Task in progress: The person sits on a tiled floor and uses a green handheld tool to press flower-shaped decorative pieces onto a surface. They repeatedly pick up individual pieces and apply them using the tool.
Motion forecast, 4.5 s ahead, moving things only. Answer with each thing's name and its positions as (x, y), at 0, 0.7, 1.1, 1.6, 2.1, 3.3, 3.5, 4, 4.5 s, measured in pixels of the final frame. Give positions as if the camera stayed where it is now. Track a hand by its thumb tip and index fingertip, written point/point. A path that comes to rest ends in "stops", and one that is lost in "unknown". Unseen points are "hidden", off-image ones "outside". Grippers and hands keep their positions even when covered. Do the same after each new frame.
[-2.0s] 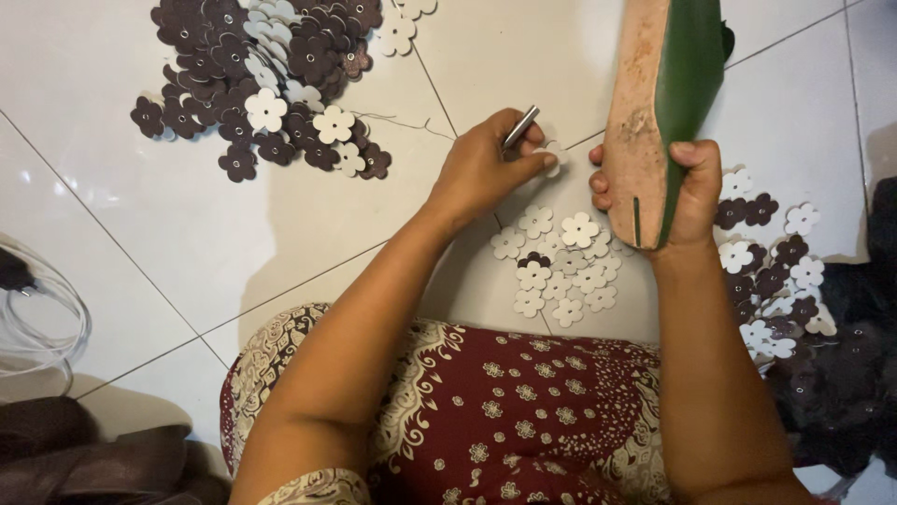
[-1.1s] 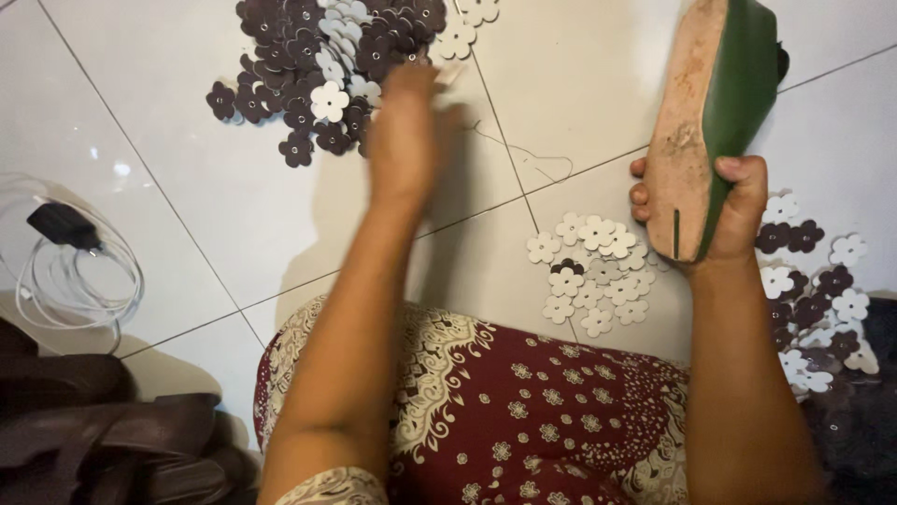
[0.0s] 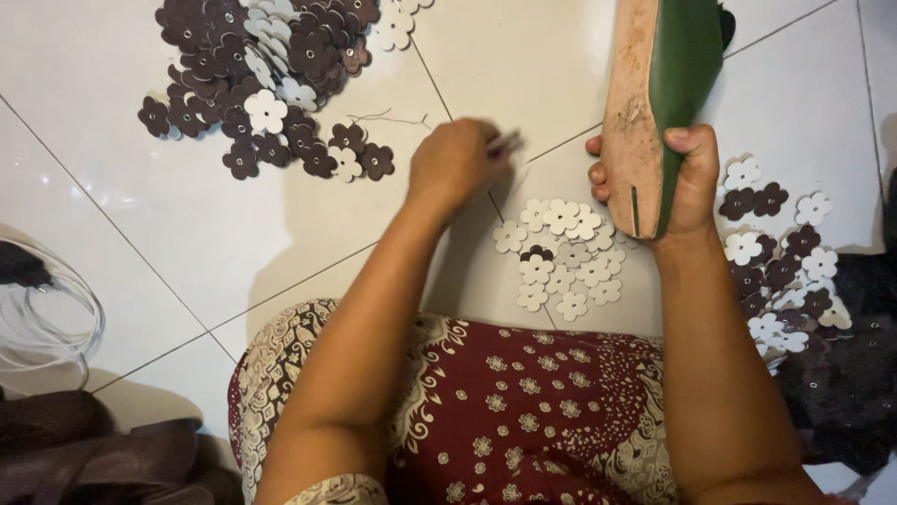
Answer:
green shoe last: (662, 98) (661, 97) (661, 97) (659, 100) (659, 101) (564, 136) (583, 112) (575, 114) (642, 100)
metal punch rod: (503, 142) (449, 57) (474, 88) (476, 90) (479, 91) (514, 110) (520, 112) (481, 90) (442, 68)
white flower cutout: (513, 163) (504, 128) stops
left hand: (504, 171)/(495, 159) (476, 69)/(478, 50) (494, 80)/(485, 44) (494, 82)/(488, 46) (498, 85)/(494, 46) (512, 126)/(521, 94) (519, 124)/(522, 93) (516, 123)/(519, 94) (470, 78)/(469, 57)
right hand: (679, 131)/(607, 119) (679, 130)/(607, 120) (679, 130)/(607, 118) (678, 130)/(608, 117) (678, 130)/(606, 118) (569, 235)/(617, 123) (582, 227)/(638, 117) (576, 224)/(631, 124) (657, 154)/(597, 127)

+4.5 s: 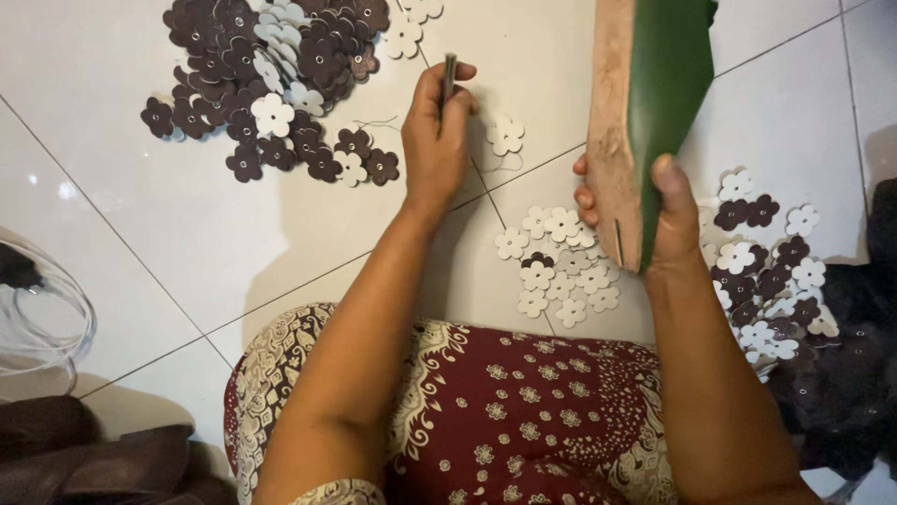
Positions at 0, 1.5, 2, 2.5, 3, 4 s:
metal punch rod: (448, 79) (340, 170) (469, 116) (469, 108) (475, 113) (493, 122)
white flower cutout: (350, 168) hidden (494, 118) (509, 143) stops
left hand: (476, 89)/(475, 69) (345, 194)/(332, 182) (469, 135)/(467, 112) (473, 108)/(459, 59) (482, 105)/(469, 65) (499, 130)/(499, 93)
right hand: (660, 168)/(599, 140) (675, 145)/(601, 130) stops

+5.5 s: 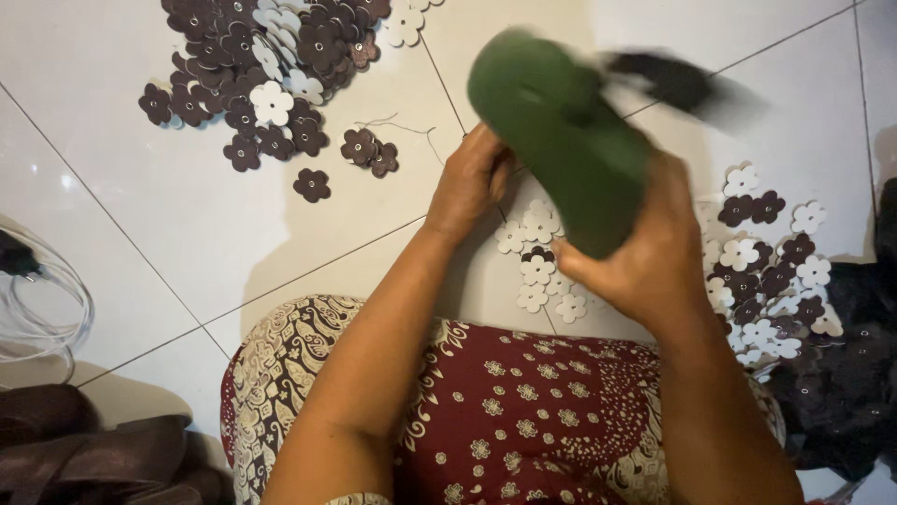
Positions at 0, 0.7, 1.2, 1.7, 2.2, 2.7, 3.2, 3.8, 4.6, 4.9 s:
green shoe last: (568, 137) (635, 101) (643, 96) (638, 96) (637, 103) stops
metal punch rod: hidden (459, 102) (523, 145) (434, 134) (339, 122) (465, 124) (458, 88) (461, 98) stops
white flower cutout: (510, 136) (510, 136) (534, 162) (564, 221) stops
brown and white flower cutout: (359, 146) (359, 146) (359, 146) (359, 146) (361, 133) (496, 137) stops
left hand: (504, 160)/(519, 116) (483, 105)/(473, 81) (541, 179)/(527, 149) (370, 165)/(325, 128) (373, 156)/(346, 132) (483, 142)/(469, 130) (473, 87)/(461, 46) (478, 86)/(461, 53) stops
right hand: (563, 249)/(611, 145) (599, 186)/(625, 134) (602, 179)/(620, 130) (599, 178)/(623, 125) (599, 179)/(622, 125) (596, 181)/(617, 130) (594, 180)/(619, 128) (594, 181)/(620, 126) (591, 181)/(622, 122) (590, 181)/(622, 119)

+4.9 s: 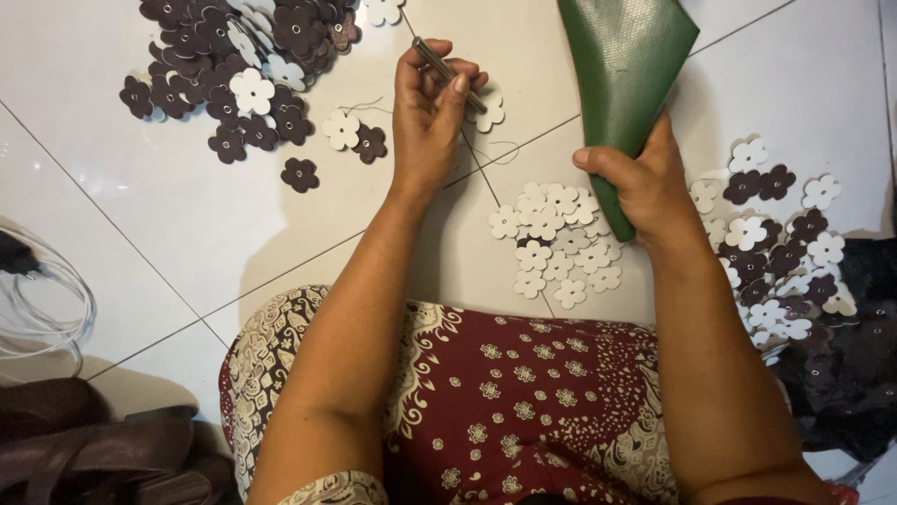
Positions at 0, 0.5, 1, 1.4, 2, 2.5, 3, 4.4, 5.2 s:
green shoe last: (625, 74) (627, 75) (591, 73) (557, 119) (559, 108) (662, 59) stops
metal punch rod: (450, 74) (470, 83) (495, 95) (475, 83) (446, 64) (422, 48) (500, 101) (288, 48) (469, 87)
brown and white flower cutout: (488, 112) (488, 112) (488, 112) (488, 112) (488, 112) (488, 112) (509, 124) hidden hidden
white flower cutout: (341, 129) (341, 129) (341, 129) (341, 129) (341, 129) (341, 129) (341, 129) (308, 76) (498, 102)
left hand: (469, 62)/(450, 26) (488, 96)/(483, 67) (497, 113)/(496, 88) (490, 116)/(496, 83) (490, 113)/(497, 79) (442, 65)/(437, 51) (520, 138)/(501, 117) (317, 71)/(288, 55) (487, 107)/(473, 91)
right hand: (584, 157)/(617, 89) (585, 156)/(618, 93) (566, 182)/(621, 101) (569, 221)/(621, 103) (563, 210)/(621, 96) (626, 145)/(625, 113) (652, 119)/(610, 111) stops

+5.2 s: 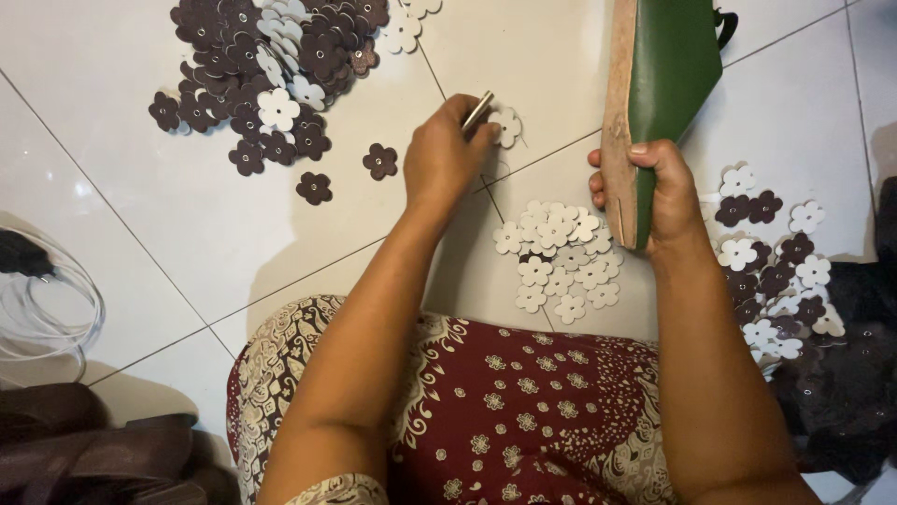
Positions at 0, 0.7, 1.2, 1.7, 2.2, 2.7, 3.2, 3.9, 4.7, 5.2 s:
green shoe last: (659, 95) (658, 99) (658, 100) (659, 101) (659, 100) (614, 97) (575, 113) (636, 88) (607, 93) (607, 90)
metal punch rod: (476, 112) (449, 83) (447, 89) (452, 91) (477, 95) (502, 103) (504, 103) (460, 76) (401, 52) (374, 99)
left hand: (493, 131)/(480, 116) (462, 71)/(441, 34) (461, 73)/(441, 46) (468, 77)/(446, 50) (488, 108)/(489, 81) (500, 119)/(502, 96) (501, 115)/(503, 94) (476, 85)/(480, 71) (418, 79)/(399, 52) (386, 111)/(364, 113)
right hand: (642, 148)/(604, 142) (644, 147)/(607, 140) (644, 149)/(605, 142) (644, 147)/(605, 141) (642, 147)/(606, 141) (564, 216)/(609, 143) (567, 215)/(628, 115) (585, 187)/(636, 123) (589, 177)/(660, 91) (590, 180)/(660, 92)

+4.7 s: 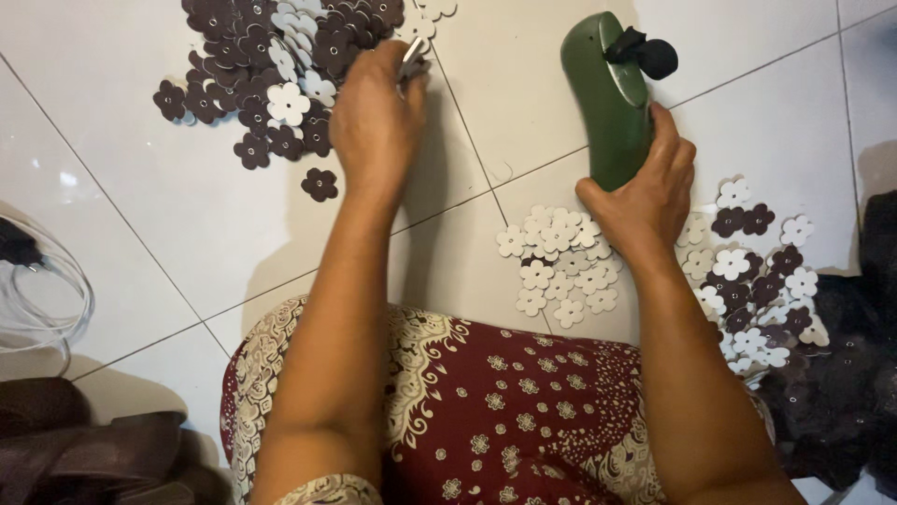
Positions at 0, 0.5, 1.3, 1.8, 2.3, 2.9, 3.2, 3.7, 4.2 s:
metal punch rod: (412, 53) (381, 99) (425, 79) (490, 109) (467, 92) (479, 100) (479, 101) (482, 102) (499, 106)
brown and white flower cutout: (388, 160) (388, 160) (427, 108) (509, 142) stops
left hand: (428, 81)/(411, 53) (392, 112)/(370, 112) (421, 106)/(411, 99) (517, 125)/(497, 123) (480, 85)/(471, 46) (496, 97)/(487, 60) (496, 98)/(489, 61) (498, 101)/(494, 63) (510, 118)/(511, 81)

